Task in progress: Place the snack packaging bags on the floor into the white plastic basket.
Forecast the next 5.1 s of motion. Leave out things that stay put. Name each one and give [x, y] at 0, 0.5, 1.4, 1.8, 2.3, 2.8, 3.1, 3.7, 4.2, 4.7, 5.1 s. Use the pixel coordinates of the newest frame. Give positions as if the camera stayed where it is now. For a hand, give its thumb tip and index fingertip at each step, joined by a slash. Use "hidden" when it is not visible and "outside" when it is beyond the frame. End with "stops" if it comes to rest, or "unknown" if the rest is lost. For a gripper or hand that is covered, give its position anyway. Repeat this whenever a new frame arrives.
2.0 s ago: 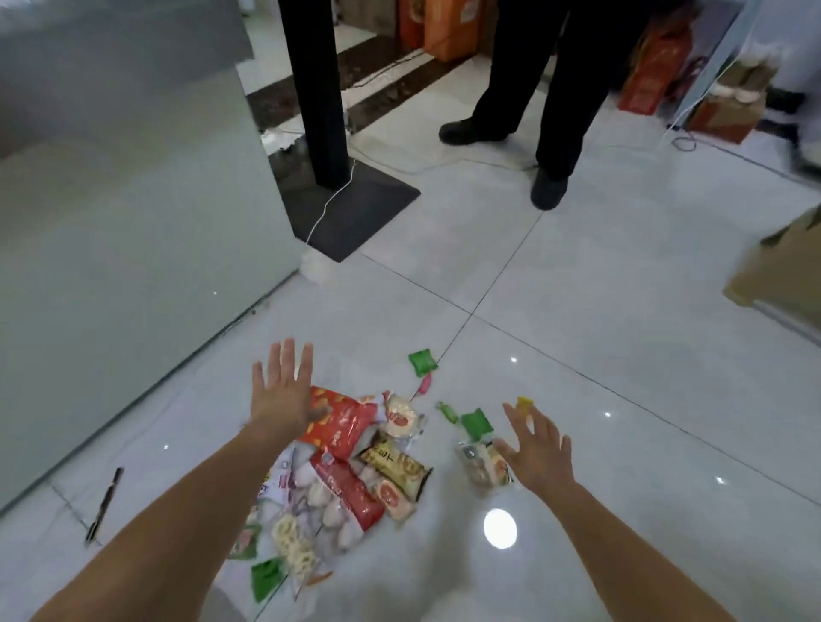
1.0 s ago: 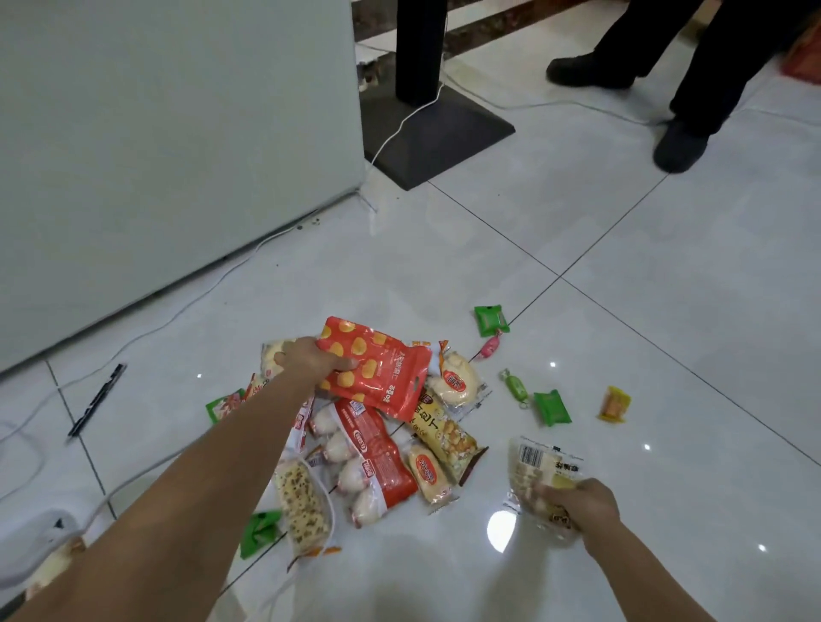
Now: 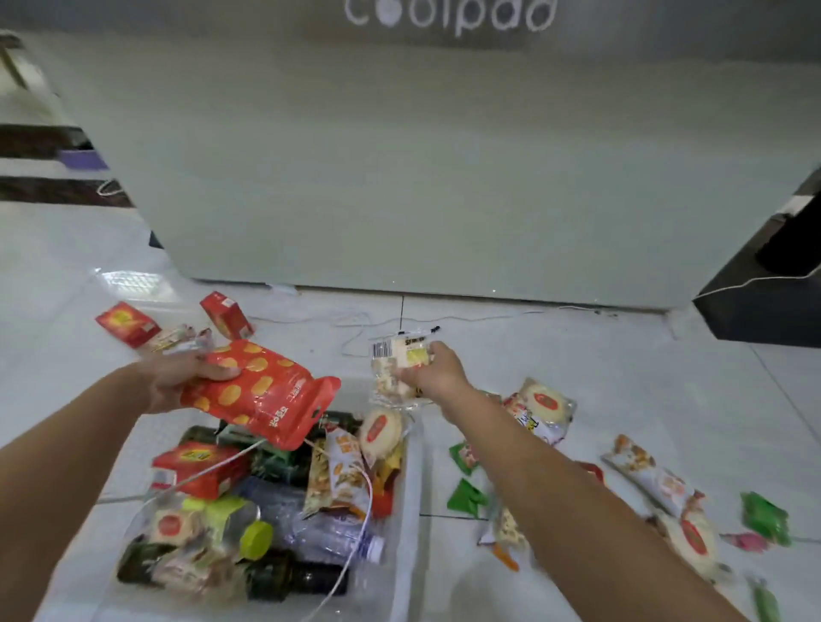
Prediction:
red chip bag with yellow pattern: [260, 392] [275, 411] stops
clear pastry packet with barcode: [400, 368] [361, 408] stops
red snack box with yellow label: [128, 323] [128, 323] [128, 323] [128, 323] [128, 323] [128, 323] [128, 323] [128, 323] [126, 342] [99, 354] [119, 307]
red snack box with yellow label: [226, 315] [226, 315] [226, 315] [226, 315] [226, 315] [226, 315] [226, 315] [226, 315] [219, 346] [203, 356] [156, 342]
left hand: [244, 375]/[247, 366] [170, 358]/[139, 367] unknown
right hand: [394, 373]/[413, 357] [354, 372]/[378, 349] unknown

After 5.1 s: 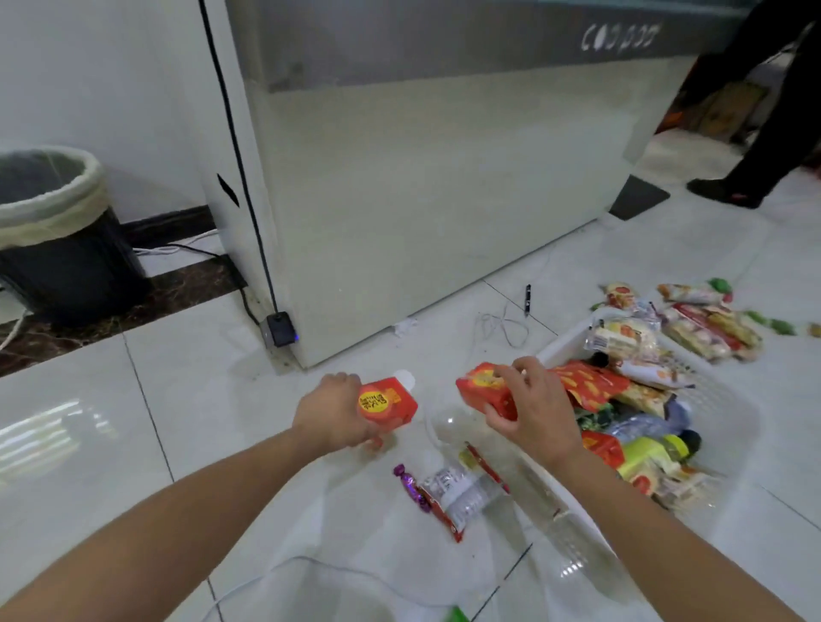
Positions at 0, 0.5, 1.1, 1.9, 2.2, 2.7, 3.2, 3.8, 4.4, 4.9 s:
red snack box with yellow label: [384, 403] [611, 384] [577, 424] stops
red snack box with yellow label: [486, 390] [677, 419] [646, 422] stops
small clear-wrapped biscuit bar: [374, 429] [374, 429] [374, 429] [375, 423] [378, 425] [410, 399] [594, 358] [631, 445] stops
silver snack bag with red edges: [460, 490] [460, 490] [460, 490] [464, 490] [462, 492] [458, 479] [685, 421] [710, 475] stops
left hand: [389, 428]/[362, 396] [622, 413]/[589, 349] [413, 410]/[403, 346] [387, 465]/[390, 430] [382, 455]/[379, 451] [422, 425]/[423, 416] [590, 419]/[619, 386] [409, 480]/[461, 437] [378, 507]/[393, 511] [389, 494]/[406, 487]
right hand: [487, 411]/[499, 376] [677, 414]/[712, 414] [511, 451]/[520, 405] [452, 471]/[483, 516] [442, 467]/[467, 506] [441, 455]/[465, 459] [704, 420]/[724, 438] [636, 601]/[665, 613] outside outside

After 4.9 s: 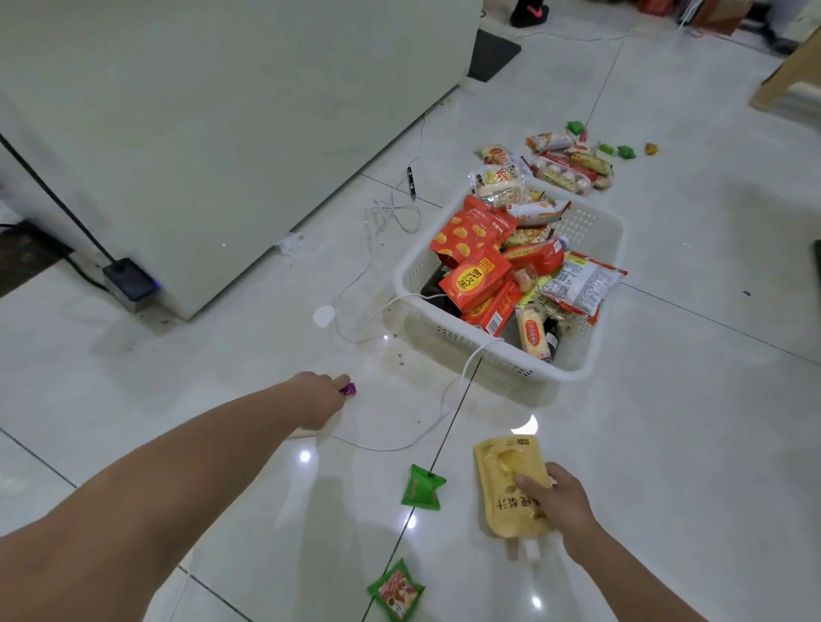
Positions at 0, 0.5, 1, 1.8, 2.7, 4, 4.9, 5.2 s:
purple wrapped candy: [348, 389] [471, 248] hidden hidden hidden hidden hidden hidden
yellow spouted juice pouch: [514, 486] [573, 274] [547, 311] stops
small green packet: [423, 487] [423, 487] [423, 487] [441, 481] [529, 322] stops
small green packet with picture: [396, 591] [396, 591] [396, 591] [386, 531] [428, 285] stops
left hand: [323, 402]/[340, 390] [469, 253]/[472, 233] [377, 485]/[382, 452] [367, 576]/[371, 534] outside outside outside outside
right hand: [515, 481]/[522, 482] [607, 268]/[586, 281] [435, 470]/[437, 451] [437, 476]/[450, 477] outside unknown

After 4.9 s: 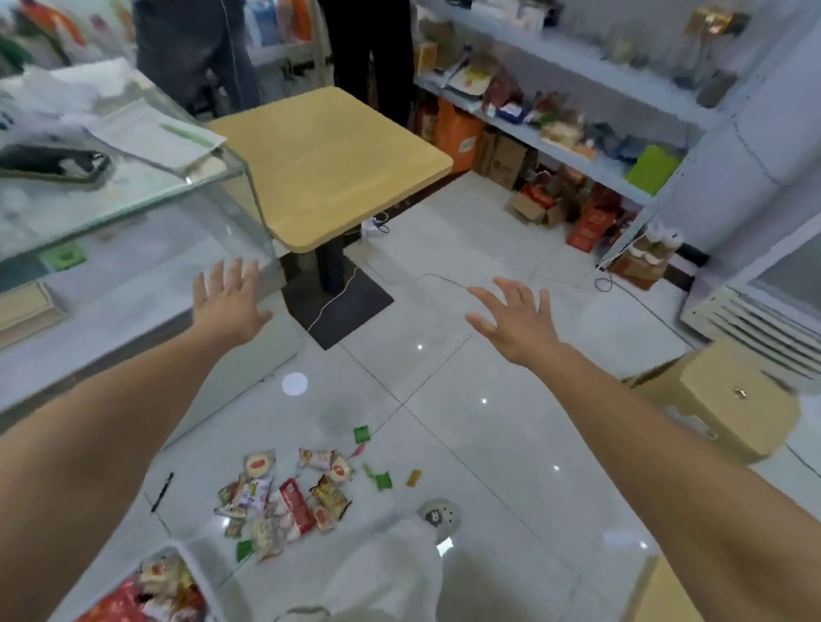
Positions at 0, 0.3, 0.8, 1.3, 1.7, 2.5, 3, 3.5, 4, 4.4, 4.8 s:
round rice cracker packet: [340, 469] [340, 469] [340, 469] [340, 469] [340, 469] [322, 476] [225, 557] outside outside stops
white and orange snack packet: [316, 458] [316, 458] [316, 458] [316, 458] [316, 458] [307, 448] [220, 480] [163, 590] outside stops
left hand: [270, 306]/[252, 259] [242, 323]/[197, 297] [235, 435]/[174, 461] [326, 470]/[301, 501] [333, 474]/[321, 489] [330, 474]/[319, 488] [245, 551]/[237, 562] outside outside [237, 476]/[213, 470] [353, 441]/[337, 424]
right hand: [471, 313]/[473, 286] [410, 263]/[391, 244] [336, 310]/[305, 312] [316, 400]/[291, 399] [329, 430]/[312, 461] [320, 444]/[312, 437] [248, 474]/[235, 475] [184, 589]/[181, 585] [137, 581]/[131, 572] [272, 429]/[274, 416] [376, 434]/[376, 415]

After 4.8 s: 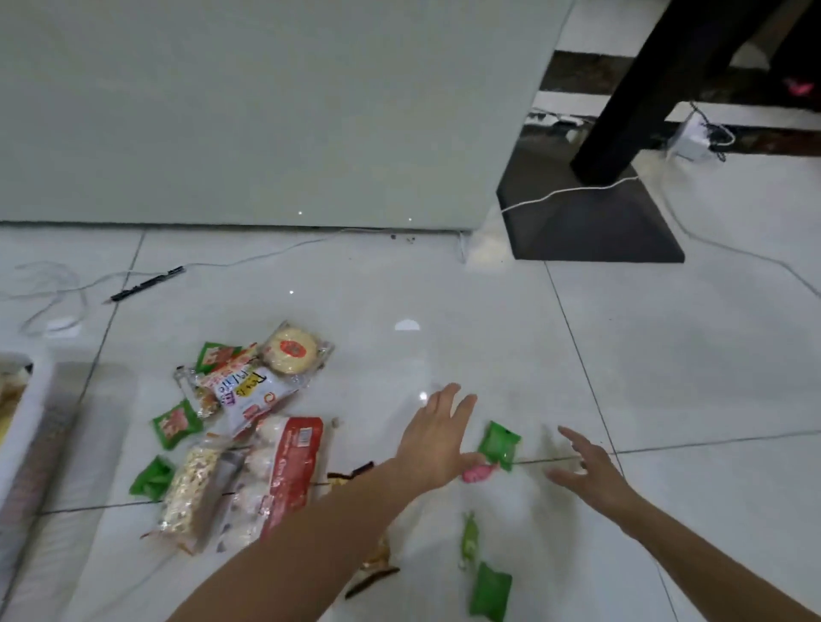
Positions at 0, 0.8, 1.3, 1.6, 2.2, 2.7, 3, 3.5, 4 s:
small green packet: [499, 445] [501, 447] [537, 508] [533, 536] [482, 511] [147, 368] outside stops
small green packet: [490, 591] [490, 591] [490, 591] [490, 591] [490, 524] [136, 373] outside stops
pink wrapped candy: [477, 473] [477, 473] [477, 473] [449, 500] [130, 383] outside hidden hidden hidden
light green wrapped candy: [470, 539] [470, 539] [470, 539] [462, 542] [190, 392] outside hidden hidden hidden
left hand: [484, 452]/[471, 389] [470, 569]/[457, 466] [453, 537]/[475, 502] [439, 528]/[454, 517] [166, 416]/[169, 417] outside outside outside [211, 504]/[120, 476]
right hand: [540, 475]/[555, 434] [505, 472]/[503, 444] [534, 536]/[551, 521] [529, 567]/[544, 547] [500, 556]/[489, 538] [95, 426]/[54, 408] outside [265, 320]/[200, 282] [292, 367]/[250, 328]

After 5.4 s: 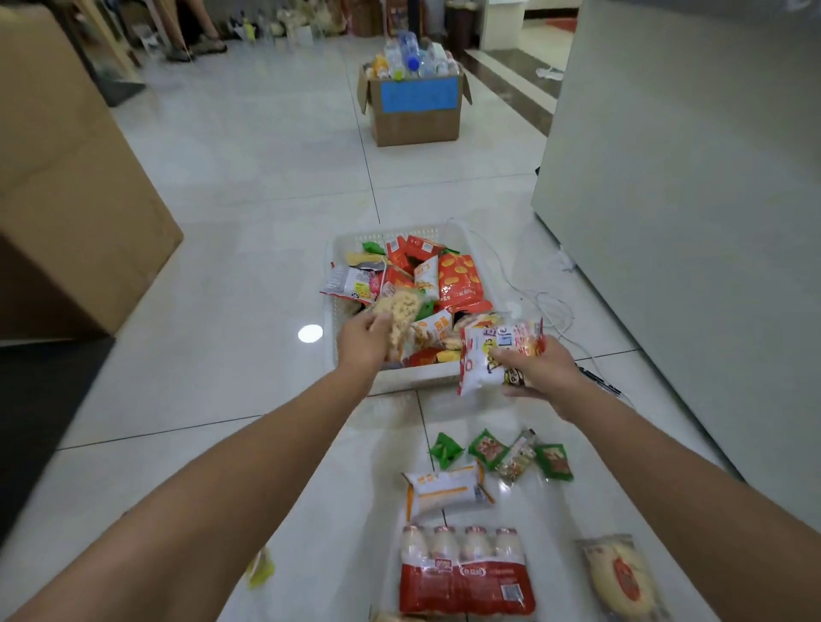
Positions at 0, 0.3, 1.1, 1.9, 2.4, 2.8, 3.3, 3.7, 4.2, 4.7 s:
white snack bag with colorful lettering: [499, 355] [407, 290] stops
white packet with orange stripes: [446, 489] [446, 489] [449, 484] [404, 407] [382, 270] [378, 329] stops
red pack of yogurt drink bottles: [466, 572] [466, 572] [466, 570] [460, 377] [458, 279] [443, 290] stops
small green packet with picture: [488, 448] [488, 448] [488, 448] [488, 448] [488, 448] [488, 448] [488, 448] [486, 446] [466, 461] hidden
small clear snack packet: [517, 457] [517, 457] [517, 457] [517, 457] [517, 457] [517, 457] [517, 457] [513, 460] [525, 480] [530, 459]
left hand: [384, 314]/[394, 329] [387, 302]/[366, 294] [438, 514]/[420, 453] [409, 440]/[392, 418] [394, 271]/[353, 259] [436, 418]/[415, 362] [480, 489]/[488, 423] [491, 488]/[502, 434] [454, 528]/[467, 482] [406, 417]/[418, 399]
right hand: [490, 352]/[505, 344] [481, 316]/[515, 321] [495, 559]/[523, 549] unknown

